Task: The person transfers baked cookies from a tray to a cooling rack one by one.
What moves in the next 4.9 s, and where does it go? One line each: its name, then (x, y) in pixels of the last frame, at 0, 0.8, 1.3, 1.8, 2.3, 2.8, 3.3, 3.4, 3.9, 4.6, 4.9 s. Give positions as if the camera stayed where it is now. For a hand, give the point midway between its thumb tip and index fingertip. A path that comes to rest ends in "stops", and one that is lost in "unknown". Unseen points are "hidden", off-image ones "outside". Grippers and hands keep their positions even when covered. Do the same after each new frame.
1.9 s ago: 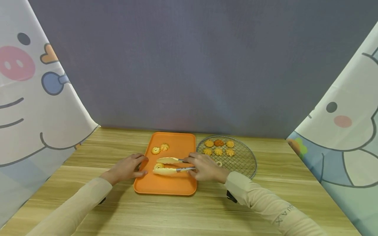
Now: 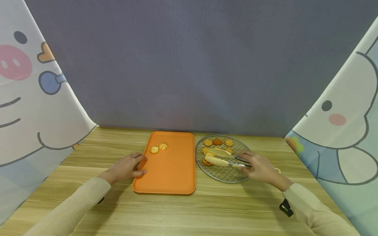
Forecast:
metal tongs with yellow tips: (235, 161) (243, 166) (243, 166) (243, 165) (236, 162) (222, 161) (206, 158) (203, 158) (191, 152) (185, 148) (184, 147)
round chocolate chip cookie: (210, 156) (219, 159) stops
right hand: (240, 164) (250, 169) (251, 170) (249, 168) (242, 165) (225, 163) (208, 161) (205, 160) (193, 154) (186, 149) (185, 149)

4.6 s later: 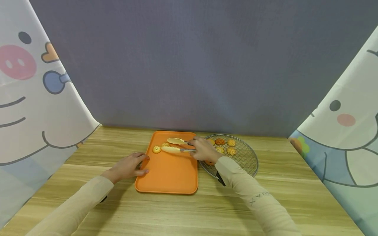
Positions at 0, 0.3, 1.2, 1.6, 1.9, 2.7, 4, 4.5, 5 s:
metal tongs with yellow tips: (187, 147) (186, 146) (187, 146) (190, 145) (195, 147) (214, 153) (248, 160) (257, 165) (260, 167)
swirled butter cookie: (165, 146) (165, 145) (166, 144) (169, 144) (174, 145) (191, 150) (222, 152) (230, 157) (233, 159)
right hand: (188, 149) (187, 149) (187, 147) (191, 147) (197, 149) (218, 156) (255, 163) (265, 169) (268, 172)

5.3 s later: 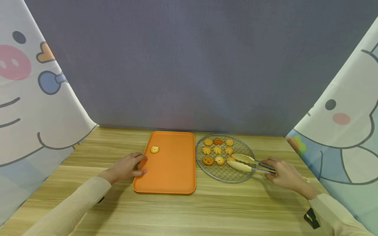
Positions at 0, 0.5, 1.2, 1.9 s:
metal tongs with yellow tips: (258, 167) (257, 166) (244, 161) (216, 159)
right hand: (265, 171) (265, 170) (250, 165) (220, 161)

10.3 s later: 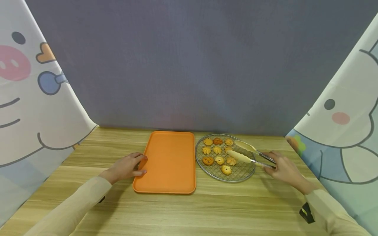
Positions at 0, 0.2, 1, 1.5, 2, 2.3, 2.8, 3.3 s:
metal tongs with yellow tips: (258, 159) (260, 156) (269, 149) (273, 149) (273, 153) (273, 154) (273, 155) hidden
right hand: (266, 163) (267, 161) (277, 154) (280, 155) (280, 158) (279, 160) (278, 161) unknown

